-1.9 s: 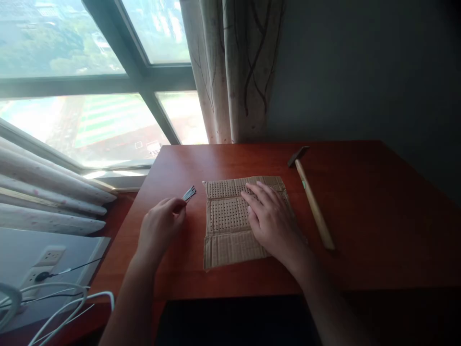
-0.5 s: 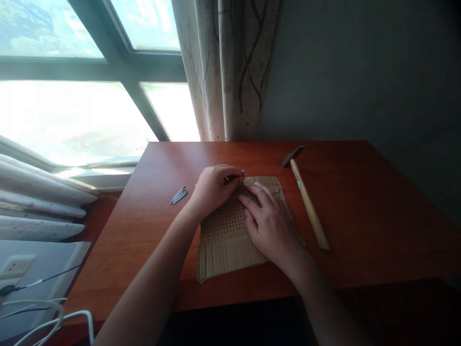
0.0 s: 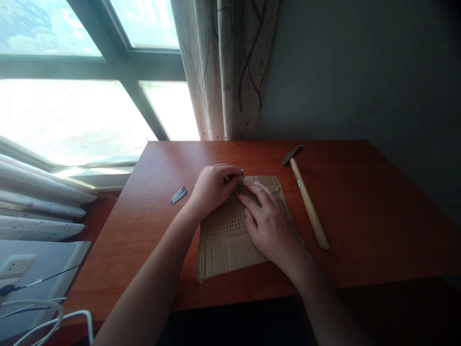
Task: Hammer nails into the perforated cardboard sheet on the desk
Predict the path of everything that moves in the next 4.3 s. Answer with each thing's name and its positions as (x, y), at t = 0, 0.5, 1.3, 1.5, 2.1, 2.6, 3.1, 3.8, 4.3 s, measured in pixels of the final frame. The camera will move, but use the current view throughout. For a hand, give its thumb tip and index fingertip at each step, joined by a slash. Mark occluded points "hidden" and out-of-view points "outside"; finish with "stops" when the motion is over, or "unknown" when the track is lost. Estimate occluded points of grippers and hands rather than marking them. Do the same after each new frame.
wooden-handled hammer: (303, 187) (303, 187) (303, 187) (303, 187) (302, 185) (294, 178) (297, 180) (295, 185) (295, 185)
right hand: (249, 211)/(237, 196) (249, 211)/(237, 196) (249, 210)/(236, 196) (275, 199)/(265, 182) (300, 186)/(298, 191) (299, 187)/(313, 201) (300, 191)/(315, 206) (299, 195)/(308, 208) (299, 197)/(308, 209)

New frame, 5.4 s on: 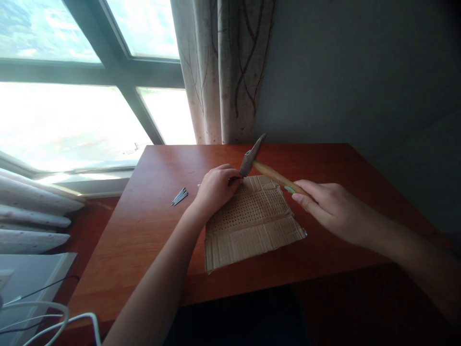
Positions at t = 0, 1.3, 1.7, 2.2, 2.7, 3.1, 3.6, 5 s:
wooden-handled hammer: (290, 185) (288, 184) (286, 187) (285, 188) (285, 188) (282, 191) (302, 184) (302, 190)
left hand: (239, 180)/(242, 183) (238, 196)/(237, 190) (238, 196)/(237, 190) (239, 196)/(237, 190) (239, 196)/(237, 190) (239, 197)/(238, 191) (223, 183)/(225, 174) (220, 180)/(218, 175)
right hand: (294, 195)/(297, 204) (291, 193)/(294, 202) (290, 195)/(289, 202) (289, 197)/(288, 203) (289, 196)/(287, 203) (288, 199)/(290, 208) (291, 193)/(301, 200) (294, 194)/(294, 205)

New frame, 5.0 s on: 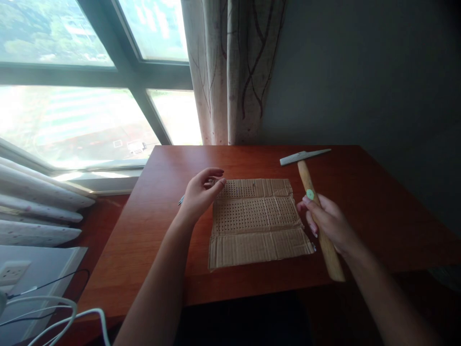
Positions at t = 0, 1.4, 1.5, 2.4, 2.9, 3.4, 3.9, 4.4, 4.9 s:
wooden-handled hammer: (310, 193) (306, 190) (304, 191) (303, 193) (304, 191) (304, 192) (305, 192) (306, 190) (323, 183)
left hand: (227, 181)/(225, 175) (245, 197)/(252, 190) (244, 198)/(252, 191) (234, 183)/(233, 179) (234, 182)/(232, 180) (235, 183)/(232, 180) (229, 176)/(226, 170) (243, 196)/(247, 195) (243, 196)/(247, 194)
right hand: (303, 197)/(302, 208) (293, 197)/(301, 203) (290, 200)/(300, 205) (290, 202)/(300, 204) (291, 201)/(300, 202) (292, 201)/(301, 203) (291, 201)/(301, 203) (298, 194)/(303, 204) (314, 190)/(319, 202)

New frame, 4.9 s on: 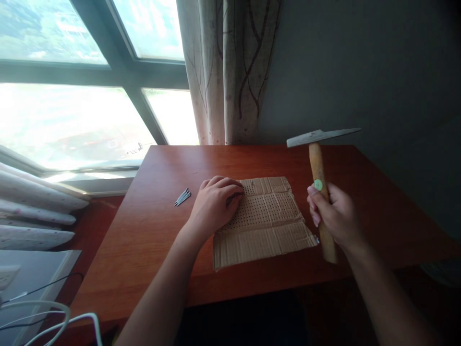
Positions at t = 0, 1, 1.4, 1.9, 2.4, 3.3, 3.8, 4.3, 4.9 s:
wooden-handled hammer: (319, 183) (356, 181) (353, 184) (354, 179) (357, 176) (356, 177) (358, 177) stops
steel nail: hidden hidden hidden hidden hidden hidden (186, 198) (207, 178) (251, 179)
left hand: (240, 196)/(244, 194) (239, 196)/(244, 194) (239, 195)/(244, 194) (238, 194)/(244, 192) (190, 190)/(188, 188) (189, 198)/(185, 200) (190, 201)/(186, 204) (210, 181)/(205, 174) (250, 178)/(250, 179)
right hand: (310, 190)/(315, 202) (335, 171)/(334, 195) (331, 176)/(328, 196) (336, 171)/(336, 192) (342, 166)/(340, 189) stops

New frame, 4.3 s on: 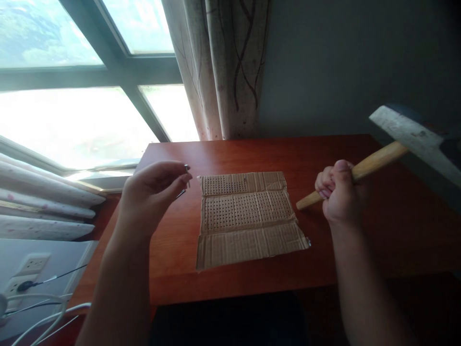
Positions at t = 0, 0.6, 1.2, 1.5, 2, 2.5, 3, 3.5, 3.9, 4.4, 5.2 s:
wooden-handled hammer: (359, 171) (362, 172) (362, 172) (362, 172) (363, 172) (363, 172) (345, 165) (288, 172) (287, 170) (292, 167) (286, 171)
steel nail: (187, 176) (240, 175) stops
left hand: (190, 179)/(187, 171) (238, 175)/(239, 175) (239, 176)/(239, 175) (239, 175)/(239, 175) (238, 175)/(239, 175) (238, 176)/(239, 176) stops
right hand: (339, 161)/(340, 187) (341, 161)/(342, 188) (340, 162)/(342, 189) (339, 162)/(341, 189) (340, 162)/(342, 190) (340, 162)/(342, 190) (327, 157)/(329, 183) (277, 176)/(291, 187) (279, 172)/(299, 183) (282, 170)/(299, 182) (278, 175)/(292, 184)

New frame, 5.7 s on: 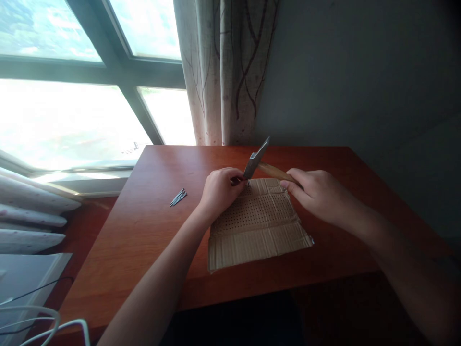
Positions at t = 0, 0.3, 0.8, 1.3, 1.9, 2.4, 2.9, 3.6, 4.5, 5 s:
wooden-handled hammer: (290, 179) (289, 180) (289, 179) (286, 182) (286, 183) (288, 182) (293, 178) (331, 169) (336, 170) (336, 170)
right hand: (283, 182)/(296, 190) (282, 183)/(294, 191) (281, 183)/(294, 192) (281, 185)/(292, 194) (280, 186)/(291, 192) (281, 185)/(291, 192) (286, 181)/(293, 187) (319, 156)/(317, 176) (326, 158)/(323, 181) (322, 159)/(321, 182)

